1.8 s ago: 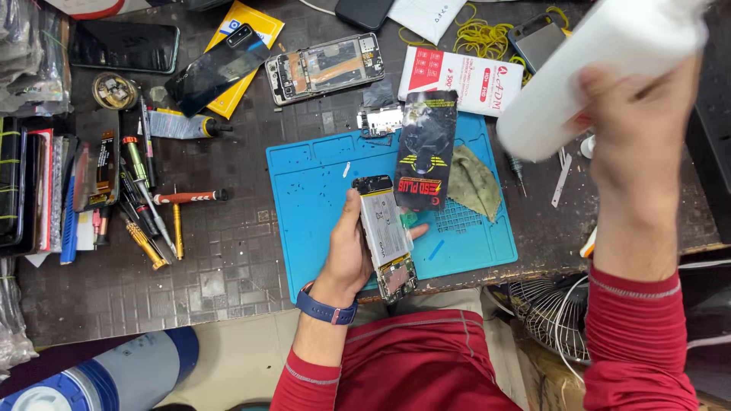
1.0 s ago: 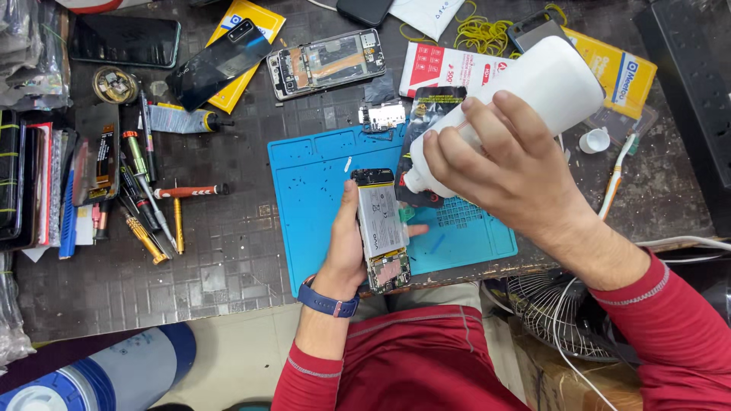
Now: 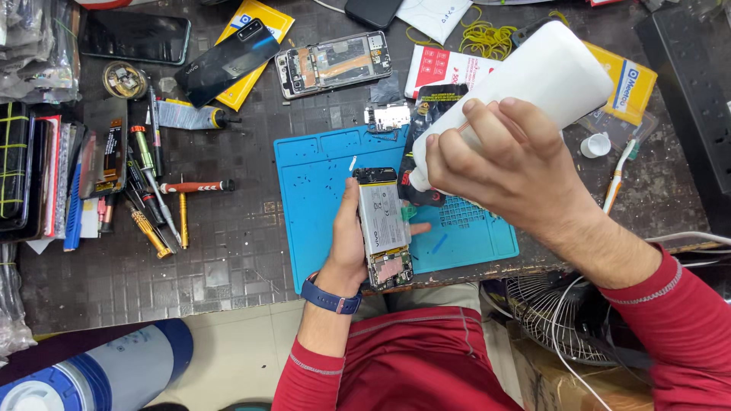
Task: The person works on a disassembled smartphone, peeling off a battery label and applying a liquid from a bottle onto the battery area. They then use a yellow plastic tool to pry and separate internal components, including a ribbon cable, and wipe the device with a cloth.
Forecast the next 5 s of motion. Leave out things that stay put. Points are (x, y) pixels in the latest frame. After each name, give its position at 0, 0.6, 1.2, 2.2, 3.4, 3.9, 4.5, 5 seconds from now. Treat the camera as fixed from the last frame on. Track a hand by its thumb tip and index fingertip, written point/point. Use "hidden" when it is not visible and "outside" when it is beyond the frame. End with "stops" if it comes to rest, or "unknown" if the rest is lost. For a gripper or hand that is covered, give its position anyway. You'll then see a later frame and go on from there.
white plastic bottle: (521, 100) (526, 92) (534, 94) (680, 184) (654, 169) stops
black printed plastic card: (425, 128) (425, 128) (425, 128) (425, 128) (433, 130) (418, 151) (423, 161) (414, 165)
left hand: (345, 179)/(399, 181) (344, 179)/(398, 181) (344, 177)/(398, 182) (347, 180)/(394, 183) (345, 181)/(408, 178) (348, 187)/(401, 185) (349, 184)/(394, 166) (349, 179)/(395, 167)
right hand: (465, 137)/(444, 139) (471, 131)/(448, 135) (467, 132)/(451, 133) (709, 142)/(699, 154) (408, 187)/(415, 186) (404, 195)/(408, 201) (411, 210)/(417, 215) (410, 199)/(408, 199)

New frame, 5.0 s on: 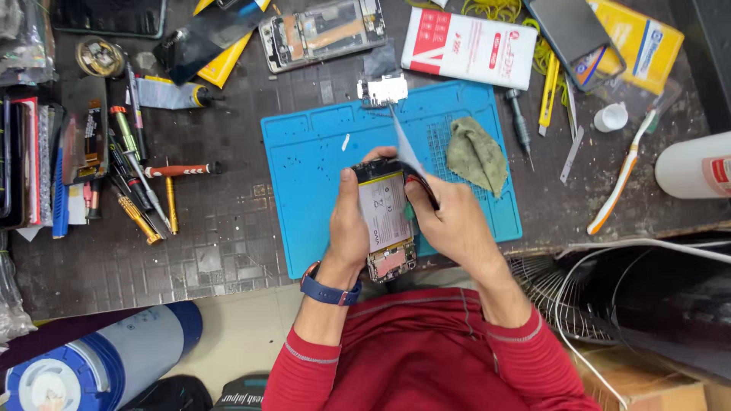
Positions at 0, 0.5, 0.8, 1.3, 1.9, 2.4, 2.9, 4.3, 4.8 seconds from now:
opened smartphone chassis: (385, 219) (380, 217) (378, 216) (375, 216) (383, 215) (387, 204) (382, 208) stops
black printed plastic card: (411, 158) (413, 180) (426, 157) (426, 173) (426, 163) (468, 141) (446, 141) (395, 122) (389, 121)
left hand: (342, 168)/(393, 151) (329, 168)/(375, 148) (324, 169)/(371, 149) (322, 168)/(368, 150) (336, 160)/(387, 148) (337, 158)/(365, 148) (350, 172)/(377, 155) (331, 168)/(385, 157) (329, 169)/(382, 157)
right hand: (410, 187)/(409, 185) (409, 206)/(415, 210) (409, 207)/(406, 204) (406, 211)/(397, 205) (409, 192)/(413, 207) (426, 193)/(413, 194) (415, 190)/(409, 203) (395, 189)/(411, 198) (402, 185)/(415, 198)

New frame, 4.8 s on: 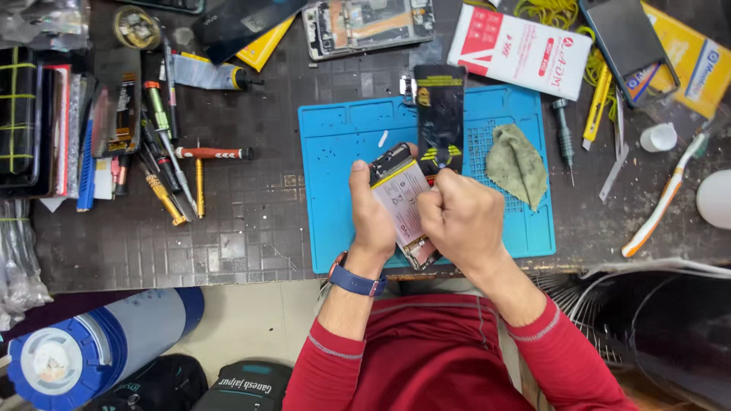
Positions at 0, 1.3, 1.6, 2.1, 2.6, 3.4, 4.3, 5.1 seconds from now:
opened smartphone chassis: (403, 207) (399, 209) (401, 210) (399, 209) (391, 207) (391, 180) (396, 229) (319, 195)
silver phone battery: (401, 202) (396, 204) (398, 205) (395, 205) (388, 206) (399, 216) (486, 223) (459, 214)
black printed plastic card: (440, 121) (460, 142) (453, 155) outside stops
left hand: (356, 162)/(412, 154) (341, 157)/(403, 152) (344, 159)/(407, 156) (341, 158)/(401, 155) (339, 161)/(402, 153) (343, 165)/(403, 145) (344, 266)/(361, 184) (237, 221)/(262, 155)
right hand: (434, 186)/(446, 200) (462, 147)/(495, 114) (458, 113)/(481, 102) (694, 81)/(728, 79) (417, 199)/(430, 196) (403, 218)/(418, 197) (477, 221)/(513, 242) (464, 246)/(462, 213)

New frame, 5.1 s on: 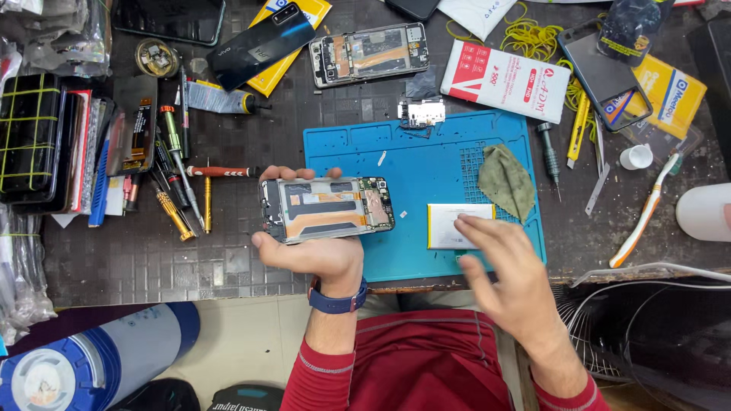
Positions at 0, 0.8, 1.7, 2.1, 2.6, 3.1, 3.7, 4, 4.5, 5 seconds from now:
opened smartphone chassis: (328, 209) (327, 208) (268, 248) (245, 255) (231, 263) (295, 234) (397, 220) (404, 221) (423, 249) (417, 226)
silver phone battery: (458, 226) (443, 219) (455, 233) (388, 196) (287, 123) stops
yellow utility knife: (578, 128) (578, 128) (578, 128) (578, 128) (578, 128) (578, 128) (578, 128) (578, 128) (579, 116) (583, 153)
dark phone case with glass panel: (604, 75) (604, 75) (604, 75) (604, 75) (604, 75) (604, 75) (604, 75) (604, 75) (604, 75) (594, 98)
left hand: (251, 232)/(276, 171) (251, 234)/(271, 173) (191, 286)/(203, 222) (167, 305)/(174, 237) (145, 324)/(151, 249) (214, 275)/(218, 207) (340, 214)/(353, 204) (352, 216)/(363, 206) (395, 242)/(379, 234) (397, 243)/(399, 240)
right hand: (464, 257)/(461, 226) (439, 227)/(476, 162) (444, 260)/(457, 211) (406, 204)/(406, 192) (285, 153)/(275, 145) (368, 160)/(354, 161) (467, 220)/(461, 197) (550, 176)/(558, 166) (573, 143)/(587, 131) (591, 178)/(597, 168)

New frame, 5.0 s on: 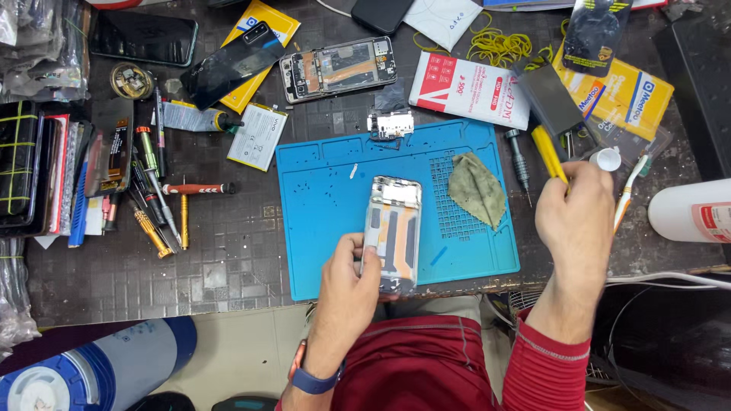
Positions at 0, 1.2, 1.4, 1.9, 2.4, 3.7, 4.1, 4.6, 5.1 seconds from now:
opened smartphone chassis: (393, 234) (396, 219) stops
yellow utility knife: (549, 155) (462, 226) (450, 234) (434, 226) (427, 225) (421, 235) (425, 242) (436, 254) (444, 264)
dark phone case with glass panel: (553, 103) (545, 115) stops
left hand: (373, 252)/(376, 248) (411, 262)/(388, 246) (404, 256)/(382, 241) (381, 220)/(372, 194) (379, 222)/(373, 204) stops
right hand: (561, 179)/(567, 169) (439, 221)/(435, 208) (429, 228)/(425, 217) (416, 221)/(411, 208) (410, 219)/(407, 205) (408, 225)/(406, 214) (411, 229)/(410, 219) (421, 243)/(419, 231) (430, 253)/(427, 240)

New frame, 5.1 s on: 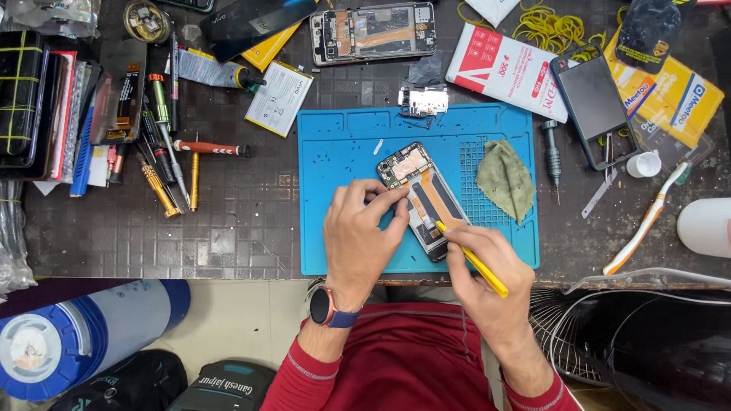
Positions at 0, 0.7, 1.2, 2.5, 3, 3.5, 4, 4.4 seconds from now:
yellow utility knife: (473, 259) (478, 269) (484, 264) (445, 224) (450, 234) (457, 244) (463, 255) (467, 261)
right hand: (454, 244)/(453, 230) (457, 255)/(456, 240) (460, 247)/(463, 236) (425, 212)/(426, 198) (432, 220)/(430, 208) (439, 231)/(438, 218) (444, 241)/(443, 227) (448, 249)/(446, 234)

